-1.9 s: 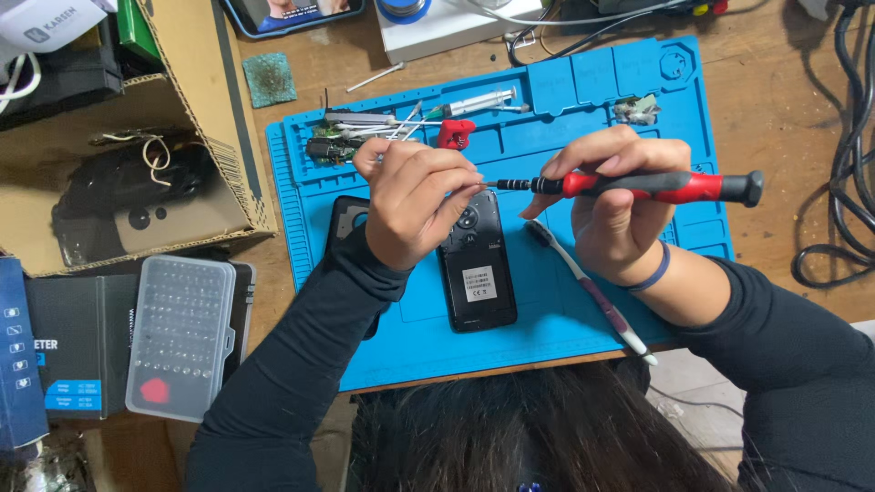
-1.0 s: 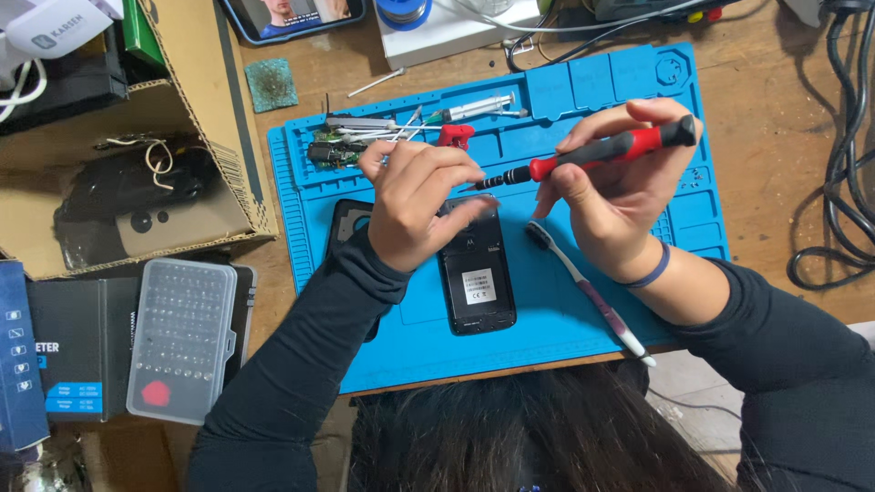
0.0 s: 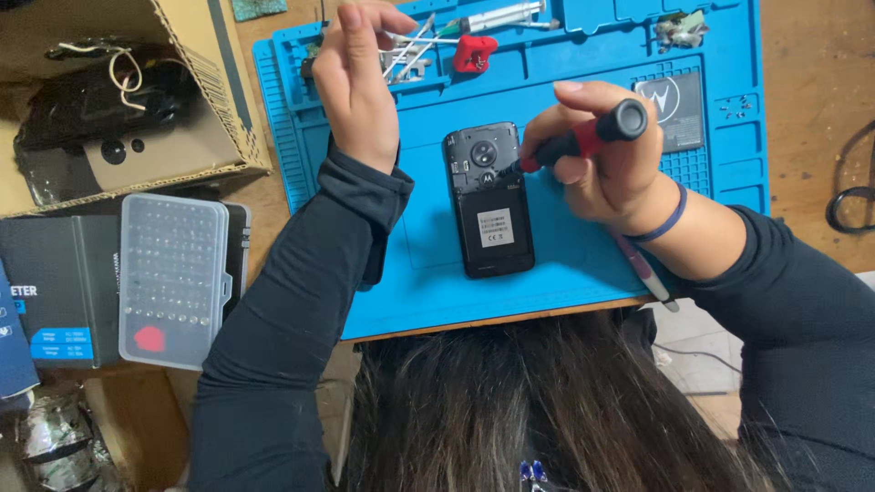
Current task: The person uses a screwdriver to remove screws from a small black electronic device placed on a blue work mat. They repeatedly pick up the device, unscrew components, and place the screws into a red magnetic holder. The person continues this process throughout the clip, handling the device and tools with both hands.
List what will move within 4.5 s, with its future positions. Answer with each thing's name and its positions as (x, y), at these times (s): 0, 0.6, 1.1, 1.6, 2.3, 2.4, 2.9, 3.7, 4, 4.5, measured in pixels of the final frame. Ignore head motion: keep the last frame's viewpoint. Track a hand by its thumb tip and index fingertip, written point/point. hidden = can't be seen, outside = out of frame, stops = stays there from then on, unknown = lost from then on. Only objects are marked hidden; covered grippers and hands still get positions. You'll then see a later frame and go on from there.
red and black screwdriver: (574, 142) (563, 136) (533, 131) hidden hidden hidden hidden hidden hidden hidden
left hand: (346, 24)/(404, 31) (343, 26)/(398, 30) (476, 141)/(489, 70) (521, 184)/(540, 135) (558, 149)/(574, 119) (539, 137)/(572, 115) (519, 170)/(586, 150) (533, 152)/(573, 149) (518, 144)/(564, 148) (531, 147)/(564, 151)
right hand: (567, 175)/(565, 96) (559, 168)/(558, 88) (509, 155)/(513, 112) (505, 170)/(495, 132) (480, 184)/(535, 120) (509, 188)/(498, 60) (518, 171)/(547, 155) (517, 154)/(545, 140) (520, 151)/(529, 145) (504, 171)/(541, 141)

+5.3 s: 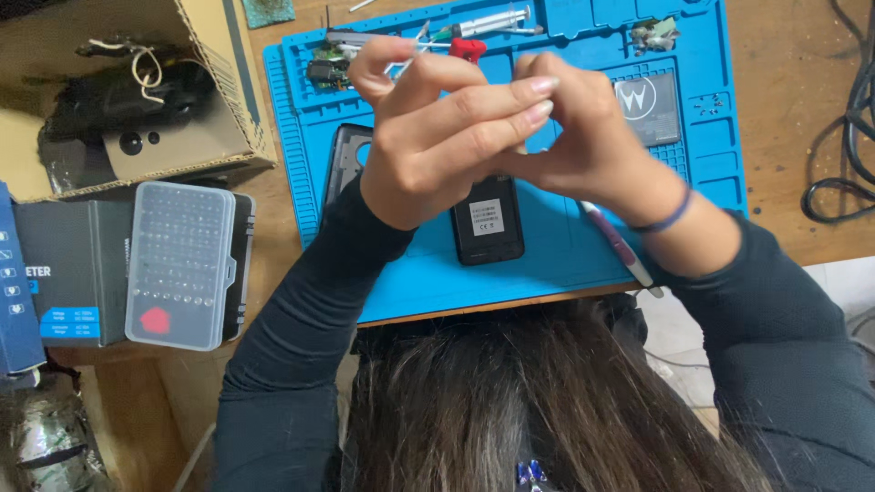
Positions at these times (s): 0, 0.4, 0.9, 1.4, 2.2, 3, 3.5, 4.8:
red and black screwdriver: hidden hidden hidden hidden outside (568, 64) (570, 68) (578, 59)
red magnetic screw holder: (466, 51) (466, 51) (466, 51) (466, 51) (466, 51) (491, 98) (499, 117) (515, 63)
left hand: (514, 118)/(539, 120) (519, 119)/(540, 116) (519, 116)/(539, 103) (518, 118)/(536, 107) (454, 76)/(458, 24) (472, 99)/(495, 68) (475, 122)/(506, 93) (498, 92)/(500, 64)
right hand: (477, 141)/(537, 116) (480, 175)/(533, 130) (483, 162)/(533, 113) (470, 157)/(531, 116) outside (518, 124)/(518, 46) (524, 142)/(525, 66) (507, 92)/(539, 25)

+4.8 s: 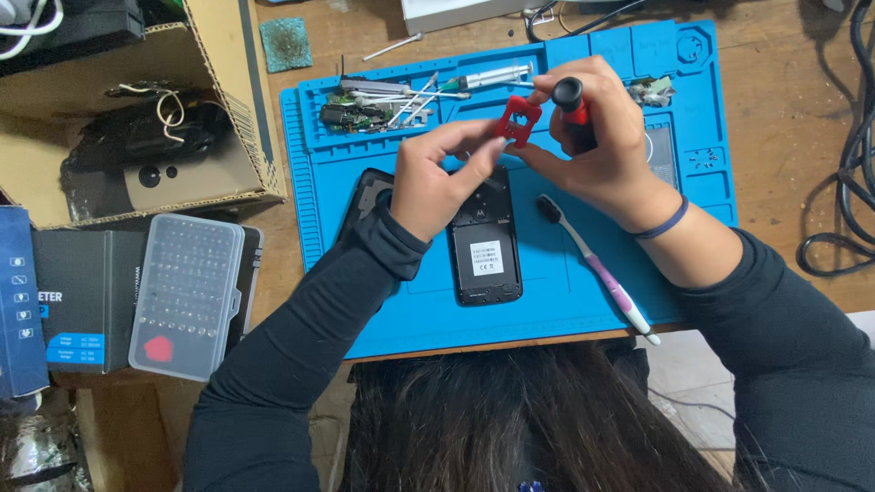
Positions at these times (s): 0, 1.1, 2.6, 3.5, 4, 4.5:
red and black screwdriver: (577, 120) (558, 137) (680, 162) (571, 127) (574, 124) (574, 120)
red magnetic screw holder: (518, 120) (500, 134) (491, 112) stops
left hand: (501, 147)/(504, 119) (477, 135)/(479, 135) (463, 117)/(478, 115) (447, 122)/(465, 113) stops
right hand: (510, 145)/(540, 90) (497, 163)/(524, 106) (737, 175)/(650, 125) (598, 142)/(647, 115) (601, 136)/(647, 112) (604, 128)/(649, 105)

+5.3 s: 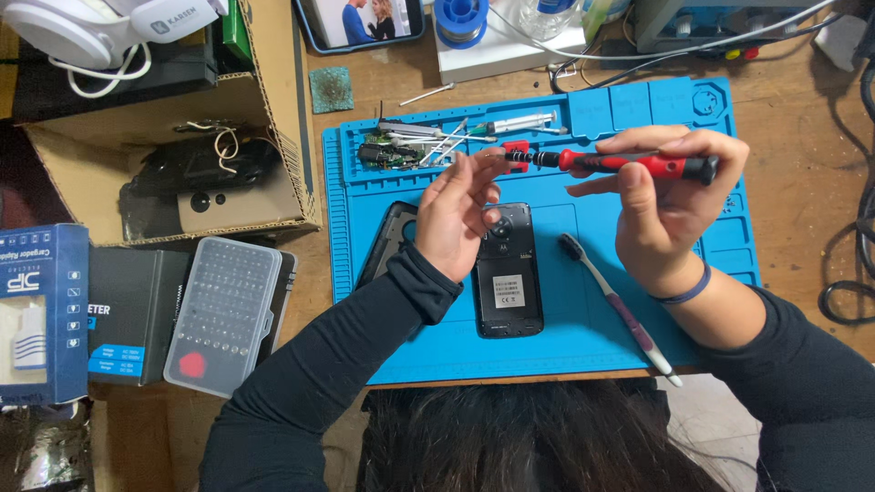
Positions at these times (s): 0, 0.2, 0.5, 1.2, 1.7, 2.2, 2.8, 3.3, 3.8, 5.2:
red and black screwdriver: (604, 163) (607, 163) (603, 169) (530, 238) (524, 235) (524, 236) hidden hidden hidden hidden
left hand: (460, 160)/(497, 155) (439, 157)/(495, 152) (402, 145)/(454, 139) (383, 146)/(431, 135) (387, 143)/(435, 137) (404, 154)/(457, 157) (514, 247)/(560, 212) (516, 292)/(578, 237) (519, 283)/(574, 241) (508, 298)/(567, 241)
right hand: (637, 166)/(673, 155) (638, 164)/(677, 154) (605, 177)/(654, 143) (520, 269)/(516, 225) (513, 265)/(515, 223) (508, 266)/(505, 230) (523, 251)/(511, 229) (529, 239)/(535, 237) (517, 237)/(536, 202) (490, 254)/(532, 209)

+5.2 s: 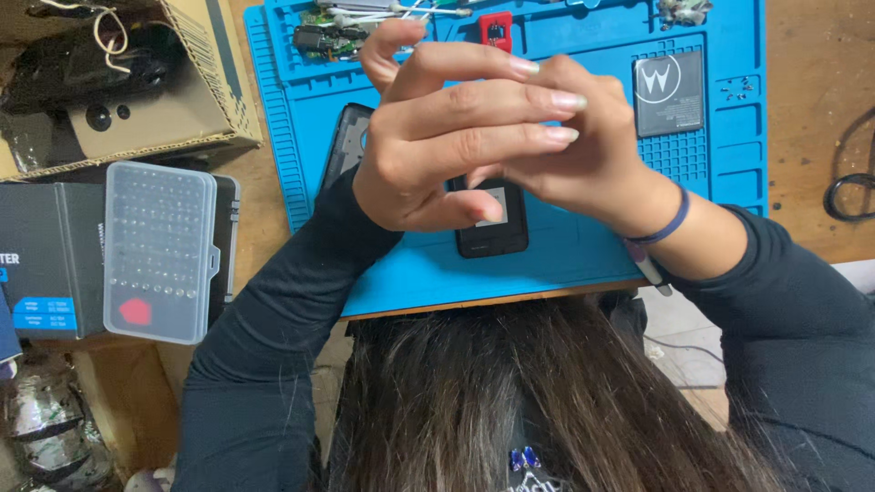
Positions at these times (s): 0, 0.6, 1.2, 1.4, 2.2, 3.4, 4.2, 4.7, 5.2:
red and black screwdriver: hidden hidden hidden hidden hidden hidden outside (549, 3) outside
left hand: (489, 219)/(565, 137) (466, 218)/(562, 149) (468, 209)/(556, 150) (456, 206)/(548, 143) (464, 208)/(556, 152) (476, 216)/(568, 175) (474, 38)/(468, 22) (485, 61)/(472, 16) (487, 61)/outside
right hand: (465, 164)/(517, 102) (536, 138)/(544, 111) (487, 182)/(522, 89) (495, 138)/(515, 120) (504, 135)/(512, 118) (526, 158)/(521, 164) (545, 19)/outside (501, 40)/outside (515, 27)/outside

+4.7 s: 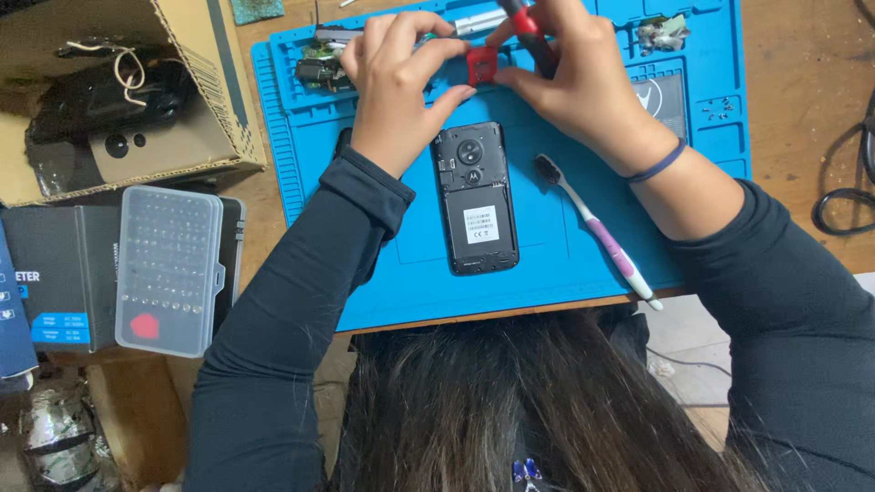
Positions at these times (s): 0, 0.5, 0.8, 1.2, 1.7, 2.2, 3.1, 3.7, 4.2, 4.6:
red and black screwdriver: (530, 36) (545, 25) (569, 55) (571, 64) (573, 64) (573, 65) (571, 62) (550, 25) (604, 58) (625, 72)
left hand: (476, 87)/(461, 48) (478, 87)/(464, 32) (478, 67)/(476, 55) (453, 84)/(469, 82) (462, 78)/(467, 77) (452, 74)/(465, 73) (470, 69)/(468, 80) (460, 72)/(447, 79) (446, 80)/(457, 83) (442, 89)/(453, 82)
right hand: (487, 69)/(503, 7) (499, 58)/(515, 4) (512, 41)/(526, 7) (513, 50)/outside (513, 53)/(533, 15) (512, 62)/outside (502, 60)/(519, 33) (495, 49)/(521, 6) (611, 14)/(573, 34) (715, 81)/(684, 45)

